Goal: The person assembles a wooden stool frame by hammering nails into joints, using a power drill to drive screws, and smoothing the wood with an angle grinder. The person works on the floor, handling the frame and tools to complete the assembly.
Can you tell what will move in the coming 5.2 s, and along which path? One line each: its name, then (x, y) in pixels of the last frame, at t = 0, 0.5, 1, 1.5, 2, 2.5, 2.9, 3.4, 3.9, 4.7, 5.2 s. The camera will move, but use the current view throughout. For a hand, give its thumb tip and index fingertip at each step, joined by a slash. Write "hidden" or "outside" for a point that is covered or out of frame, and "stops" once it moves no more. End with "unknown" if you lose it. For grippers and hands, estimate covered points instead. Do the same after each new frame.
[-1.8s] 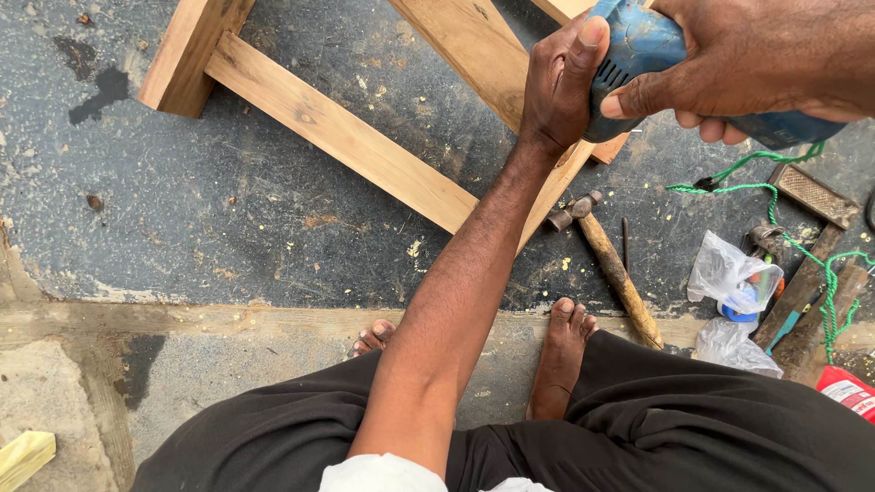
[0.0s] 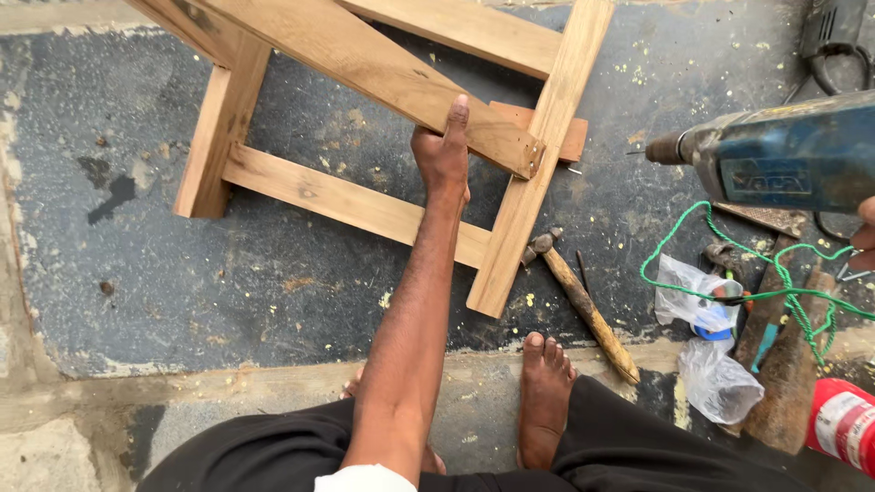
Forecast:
blue power drill: (779, 153) (720, 175) (695, 136) (691, 125) stops
left hand: (465, 91)/(459, 90) (505, 179)/(503, 190) (534, 209)/(529, 217) (548, 193)/(544, 201) (547, 211)/(544, 207) (539, 231)/(537, 230) (537, 222)/(534, 221) (549, 248)/(544, 249) (547, 250)/(543, 247) (501, 135)/(492, 132) (508, 127)/(510, 131)
right hand: (823, 212)/(826, 209) (756, 216)/(705, 199) (692, 165)/(653, 156) (702, 308)/(701, 300) (745, 320)/(754, 319) (709, 311)/(711, 305) (703, 290)/(709, 293) (697, 294)/(703, 297) (698, 298)/(702, 297) (532, 124)/(531, 115) (529, 133)/(527, 132)

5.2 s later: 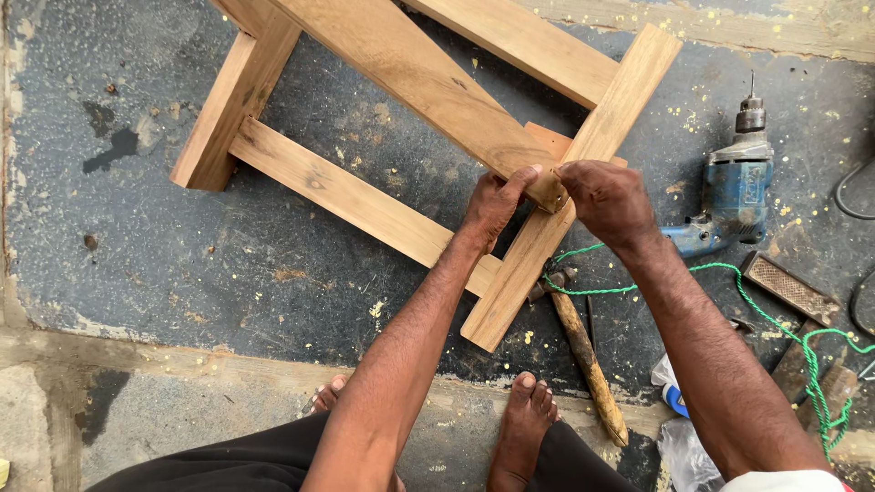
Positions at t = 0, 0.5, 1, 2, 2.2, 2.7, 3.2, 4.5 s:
wooden-handled hammer: (582, 355) (582, 355) (601, 424) (626, 222) (642, 206) (659, 201) (640, 221) (680, 295)
thin dark metal nail punch: (589, 317) (589, 317) (589, 317) (589, 317) (589, 317) (589, 317) (589, 317) (528, 151)
left hand: (543, 162)/(544, 165) (519, 172)/(504, 167) (561, 180)/(480, 146) (578, 150)/(505, 131) (577, 150)/(511, 132) (578, 153)/(521, 138) (577, 157)/(531, 139) (554, 140)/(545, 133)
right hand: (564, 172)/(562, 170) (587, 277)/(605, 278) (625, 459)/(628, 398) (641, 260)/(648, 211) (644, 253)/(655, 206) (647, 253)/(662, 207) (640, 260)/(653, 216) (658, 331)/(701, 278)

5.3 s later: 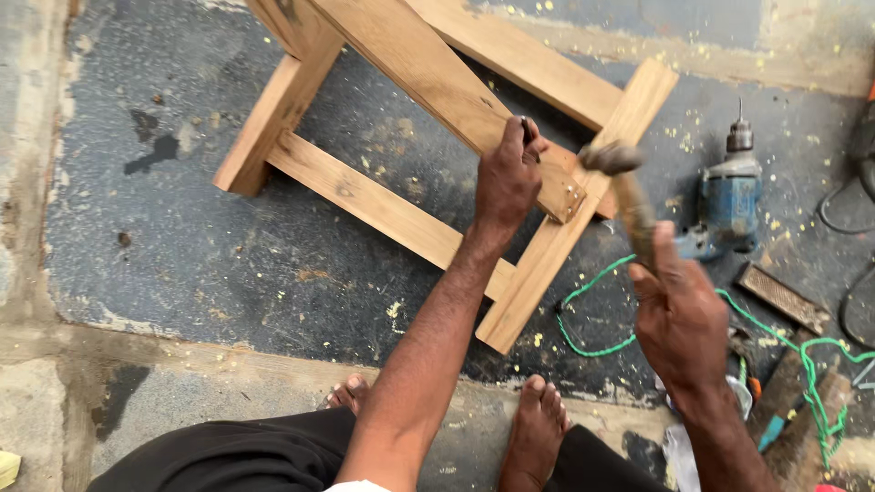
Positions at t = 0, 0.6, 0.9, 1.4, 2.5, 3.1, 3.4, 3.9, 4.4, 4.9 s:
wooden-handled hammer: (638, 225) (642, 237) (666, 240) (655, 208) (662, 195) (691, 203) (652, 214) (821, 235) (730, 209) (694, 230)
thin dark metal nail punch: (525, 133) (529, 135) (562, 171) (578, 183) (580, 179) (582, 184) (588, 185) (590, 183) (593, 184) (585, 181)
left hand: (536, 134)/(534, 130) (547, 138)/(538, 141) (582, 164)/(578, 166) (582, 171)/(587, 167) (579, 171)/(586, 166) (593, 180)/(588, 172) (587, 179)/(592, 170) (586, 175)/(592, 171) (588, 175)/(594, 173) (587, 168)/(589, 166)
right hand: (625, 271)/(654, 226) (632, 275)/(651, 227) (658, 287)/(687, 242) (657, 268)/(680, 200) (671, 260)/(687, 186) (696, 270)/(734, 206) (665, 257)/(689, 189) (713, 270)/(804, 201) (717, 277)/(772, 217) (683, 280)/(722, 223)

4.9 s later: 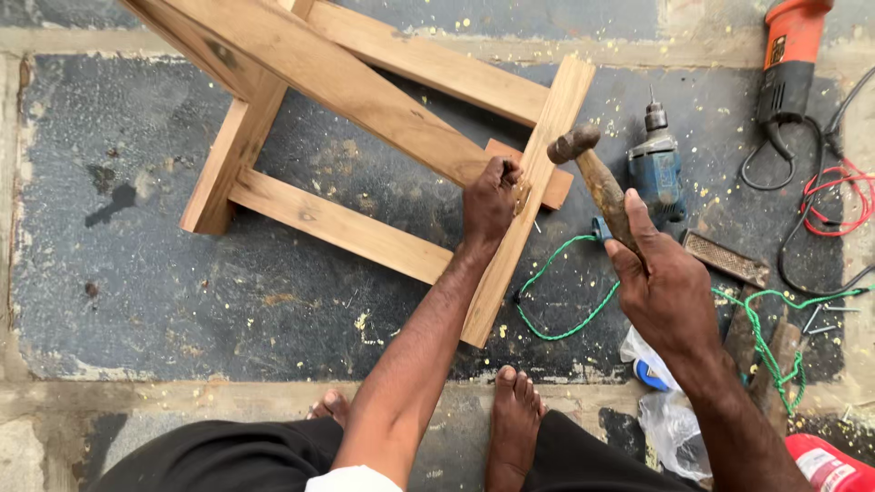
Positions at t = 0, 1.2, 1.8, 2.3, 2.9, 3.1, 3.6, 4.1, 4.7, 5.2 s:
blue power drill: (655, 178) (655, 178) (655, 178) (655, 178) (655, 178) (655, 178) (655, 178) (656, 179) (792, 186) (668, 263)
wooden-handled hammer: (608, 202) (561, 413) (563, 413) (604, 287) (611, 197) (626, 234) (572, 406) stops
thin dark metal nail punch: (507, 172) hidden hidden (529, 177) (531, 178) (520, 158) (539, 252) (555, 332) stops
left hand: (516, 161)/(518, 160) (516, 179)/(494, 173) (528, 132)/(527, 136) (522, 181)/(526, 175) (528, 180)/(537, 165) (518, 157)/(519, 157) (561, 327)/(551, 333) (495, 195)/(482, 194) (529, 142)/(519, 147) (538, 219)/(511, 225)
right hand: (608, 249)/(630, 192) (567, 423)/(577, 406) (562, 420)/(577, 399) (594, 321)/(615, 279) (595, 232)/(618, 179) (613, 273)/(634, 226) (588, 406)/(597, 396) (642, 199)/(627, 202) (781, 246)/(772, 238) (695, 298)/(677, 290)

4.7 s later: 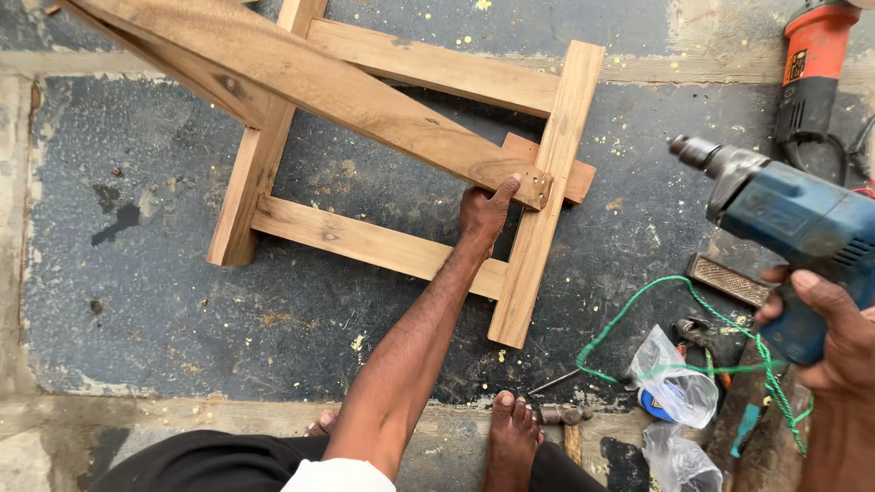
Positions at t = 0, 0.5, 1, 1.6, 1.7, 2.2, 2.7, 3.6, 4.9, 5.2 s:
blue power drill: (800, 225) (672, 292) (638, 306) (638, 306) (638, 306) (638, 306) (654, 308) (551, 163) (570, 172) (587, 157)
small reddish wood block: (548, 168) (548, 168) (548, 168) (561, 198) (548, 214) (541, 216) stops
left hand: (528, 166)/(519, 169) (539, 241)/(512, 245) (541, 253)/(510, 266) (545, 248)/(512, 265) (544, 245)/(513, 263) (543, 247)/(510, 262) (526, 178)/(509, 200) (574, 197)/(593, 113) (575, 196)/(596, 123) (590, 190)/(612, 112)
right hand: (791, 280)/(783, 270) (702, 325)/(684, 315) (638, 284)/(676, 258) (588, 226)/(593, 178) (578, 236)/(579, 189) (577, 249)/(598, 198) (673, 343)/(671, 337) (644, 188)/(652, 106) (640, 205)/(653, 128) (659, 185)/(666, 119)

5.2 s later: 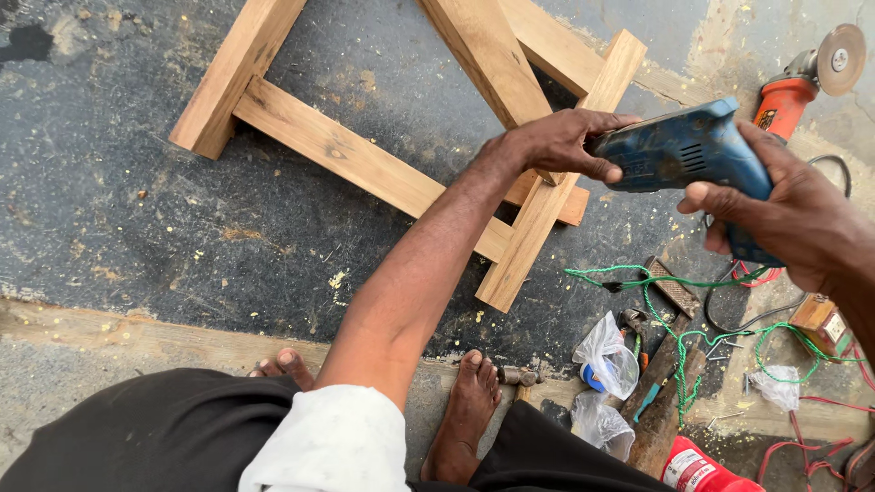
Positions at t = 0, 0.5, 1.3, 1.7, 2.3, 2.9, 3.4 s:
blue power drill: (677, 153) (689, 160) (661, 132) (643, 113) (627, 98) (631, 103) (634, 108)
left hand: (618, 184)/(645, 117) (618, 192)/(633, 149) (649, 102)/(661, 117) (636, 73)/(631, 116) (619, 63)/(634, 102) (626, 69)/(643, 102) (622, 75)/(637, 108)
right hand: (693, 196)/(707, 140) (706, 218)/(711, 168) (667, 186)/(667, 113) (649, 169)/(655, 93) (645, 154)/(646, 97) (646, 159)/(657, 77) (645, 163)/(662, 83)

